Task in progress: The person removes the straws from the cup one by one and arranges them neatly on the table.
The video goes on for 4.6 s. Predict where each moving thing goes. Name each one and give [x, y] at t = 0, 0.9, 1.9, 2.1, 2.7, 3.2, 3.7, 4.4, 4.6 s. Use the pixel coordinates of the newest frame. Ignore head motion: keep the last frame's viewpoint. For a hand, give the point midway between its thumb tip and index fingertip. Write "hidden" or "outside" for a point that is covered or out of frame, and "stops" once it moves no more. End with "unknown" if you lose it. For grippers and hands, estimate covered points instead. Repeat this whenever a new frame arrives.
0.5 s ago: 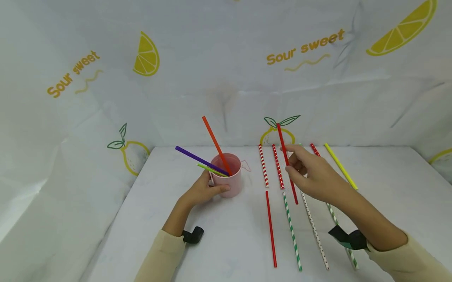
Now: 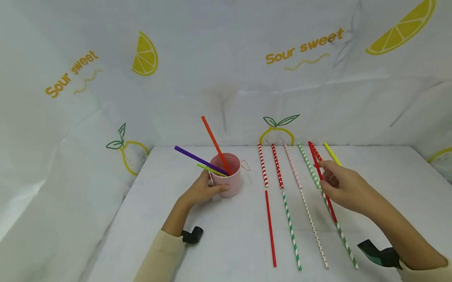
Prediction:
solid red straw: [323, 182] [355, 224] [362, 229] [362, 229] [363, 228] [345, 200] stops
right hand: [325, 176] [354, 214] [359, 220] [359, 219] [362, 221] [353, 213] [295, 192] [229, 172] [228, 173]

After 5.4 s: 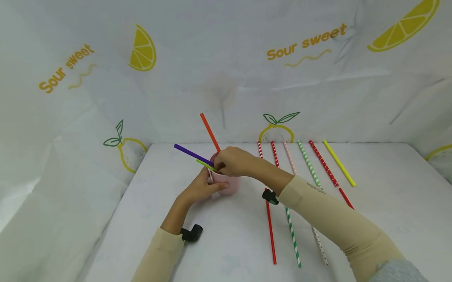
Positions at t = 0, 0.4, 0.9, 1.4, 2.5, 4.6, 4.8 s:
lime green straw: [211, 168] [213, 165] [213, 152] [224, 132] [280, 148] [386, 228] [386, 228]
right hand: [224, 174] [222, 171] [221, 159] [229, 137] [284, 147] [382, 222] unknown

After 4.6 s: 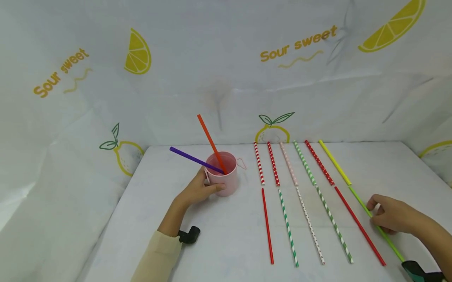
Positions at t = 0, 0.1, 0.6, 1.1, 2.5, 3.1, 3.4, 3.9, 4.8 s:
orange straw: [213, 143] [213, 143] [213, 143] [213, 143] [212, 144] [201, 153] [202, 152] [201, 143] [224, 113]

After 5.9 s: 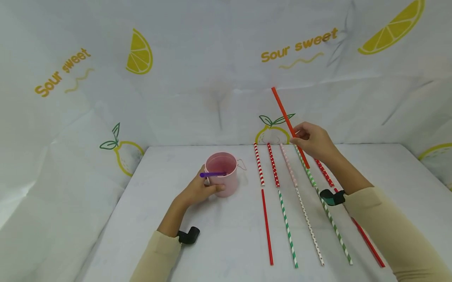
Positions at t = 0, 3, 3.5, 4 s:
orange straw: [292, 130] hidden hidden [351, 173]

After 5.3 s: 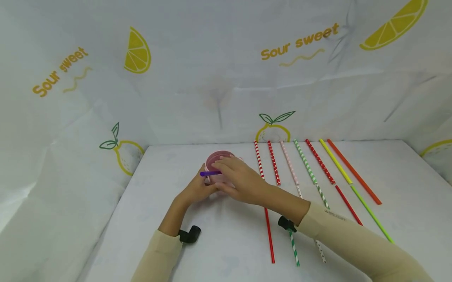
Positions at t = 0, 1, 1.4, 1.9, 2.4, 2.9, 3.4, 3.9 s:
purple straw: [213, 173] [213, 167] [217, 159] [234, 142] [253, 128] [283, 143] [324, 160] [365, 183]
right hand: [219, 177] [222, 177] [223, 173] [234, 156] [253, 145] [288, 153] [328, 164] [367, 183]

